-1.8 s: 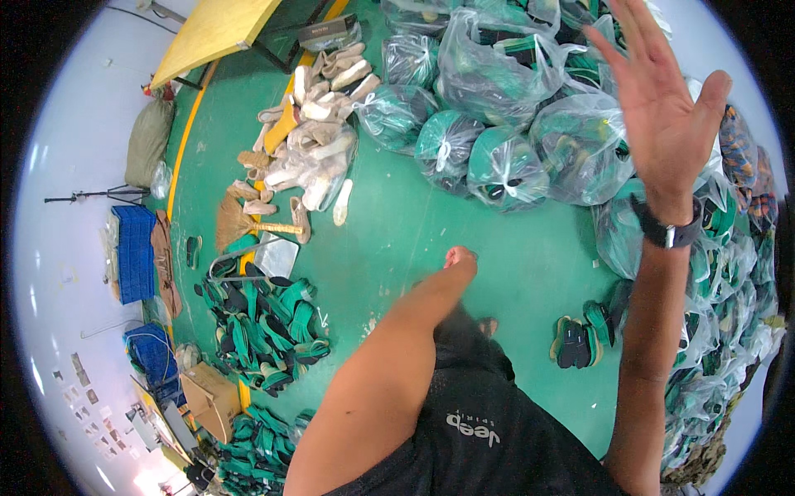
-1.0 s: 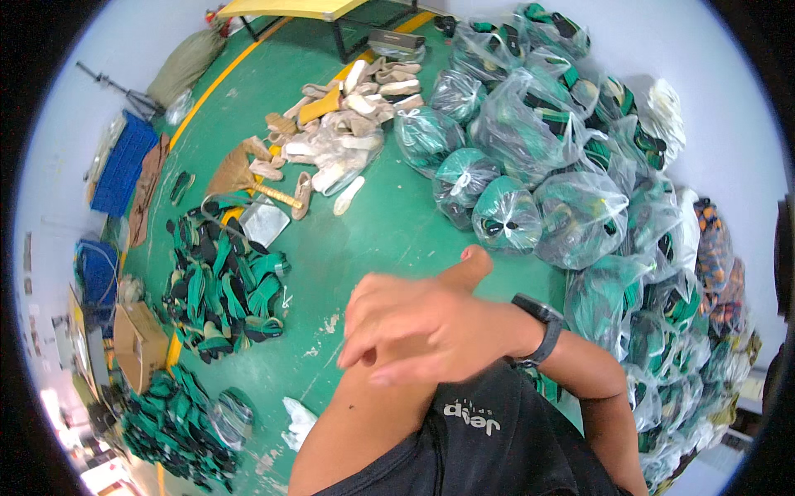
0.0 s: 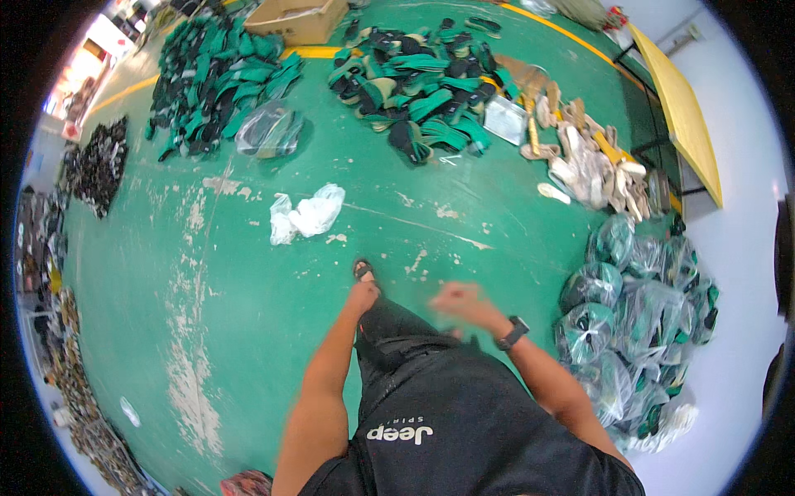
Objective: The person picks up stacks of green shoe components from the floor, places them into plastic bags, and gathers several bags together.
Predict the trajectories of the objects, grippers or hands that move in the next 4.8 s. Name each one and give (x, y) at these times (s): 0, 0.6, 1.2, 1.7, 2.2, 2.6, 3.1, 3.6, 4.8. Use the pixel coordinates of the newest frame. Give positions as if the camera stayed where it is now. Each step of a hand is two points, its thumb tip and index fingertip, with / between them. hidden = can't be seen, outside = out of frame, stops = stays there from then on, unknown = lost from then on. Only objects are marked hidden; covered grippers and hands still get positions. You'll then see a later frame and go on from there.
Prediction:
clear plastic bag filled with green and black insoles: (270, 129) (270, 129) (270, 129) (270, 129) (275, 134) (287, 136) (273, 145) (280, 170) (534, 376)
empty translucent white plastic bag: (318, 210) (318, 210) (318, 210) (318, 210) (318, 210) (318, 210) (319, 203) (367, 169) (451, 168)
left hand: (376, 292)/(375, 294) (284, 256)/(285, 259) (246, 224)/(249, 221) (224, 148)/(226, 148) (242, 126)/(237, 135) (254, 134)/(245, 145) (311, 191)/(301, 206) (365, 164)/(385, 165) (455, 145)/(451, 158)
right hand: (443, 307)/(444, 314) (419, 199)/(419, 195) (299, 91)/(307, 98) (277, 85)/(281, 86) (264, 96)/(267, 97) (264, 108)/(268, 115) (252, 131)/(256, 132) (271, 153)/(275, 147) (475, 283)/(473, 283)

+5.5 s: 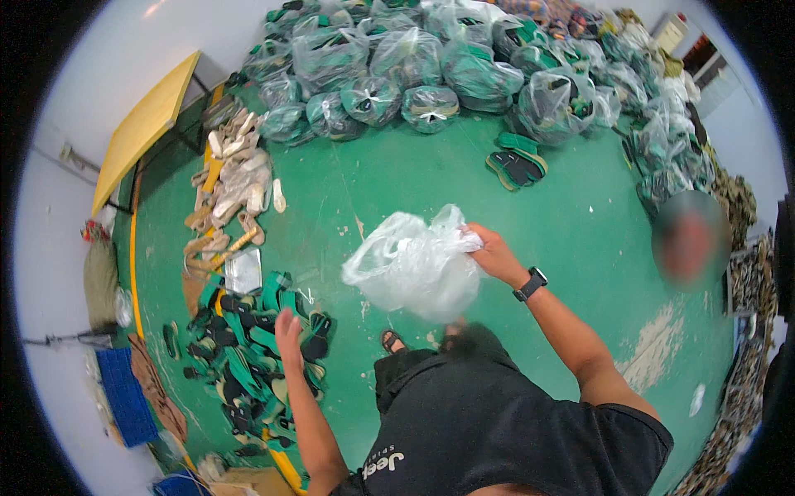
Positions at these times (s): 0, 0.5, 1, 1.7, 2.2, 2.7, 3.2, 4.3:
empty translucent white plastic bag: (414, 264) (367, 307) (367, 327) (329, 366) (322, 369) (331, 366) (296, 373) (273, 406)
left hand: (302, 320)/(295, 311) (331, 292)/(323, 284) (328, 321)/(327, 321) (339, 348)/(331, 339) (332, 340)/(335, 341) (301, 330)/(301, 328) (228, 334)/(225, 329) (202, 436)/(203, 439)
right hand: (467, 249)/(461, 236) (429, 295)/(412, 279) (407, 308)/(407, 276) (345, 332)/(339, 327) (337, 335)/(341, 334) (311, 343)/(331, 342) (272, 374)/(292, 369) (219, 279)/(222, 279)

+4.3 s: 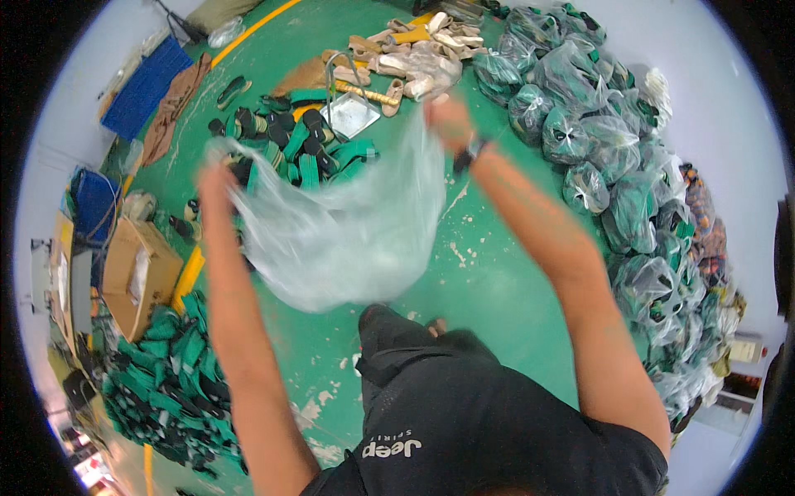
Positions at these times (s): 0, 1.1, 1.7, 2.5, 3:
empty translucent white plastic bag: (338, 238) (296, 353) (264, 394) (232, 387) (242, 348)
left hand: (196, 179)/(192, 183) (298, 447)/(294, 446) (281, 400)/(259, 394) (271, 436)/(274, 441) (287, 340)/(290, 341)
right hand: (421, 100)/(422, 103) (328, 323)/(328, 325) (242, 431)/(244, 426) (217, 326)/(217, 324) (241, 273)/(241, 271)

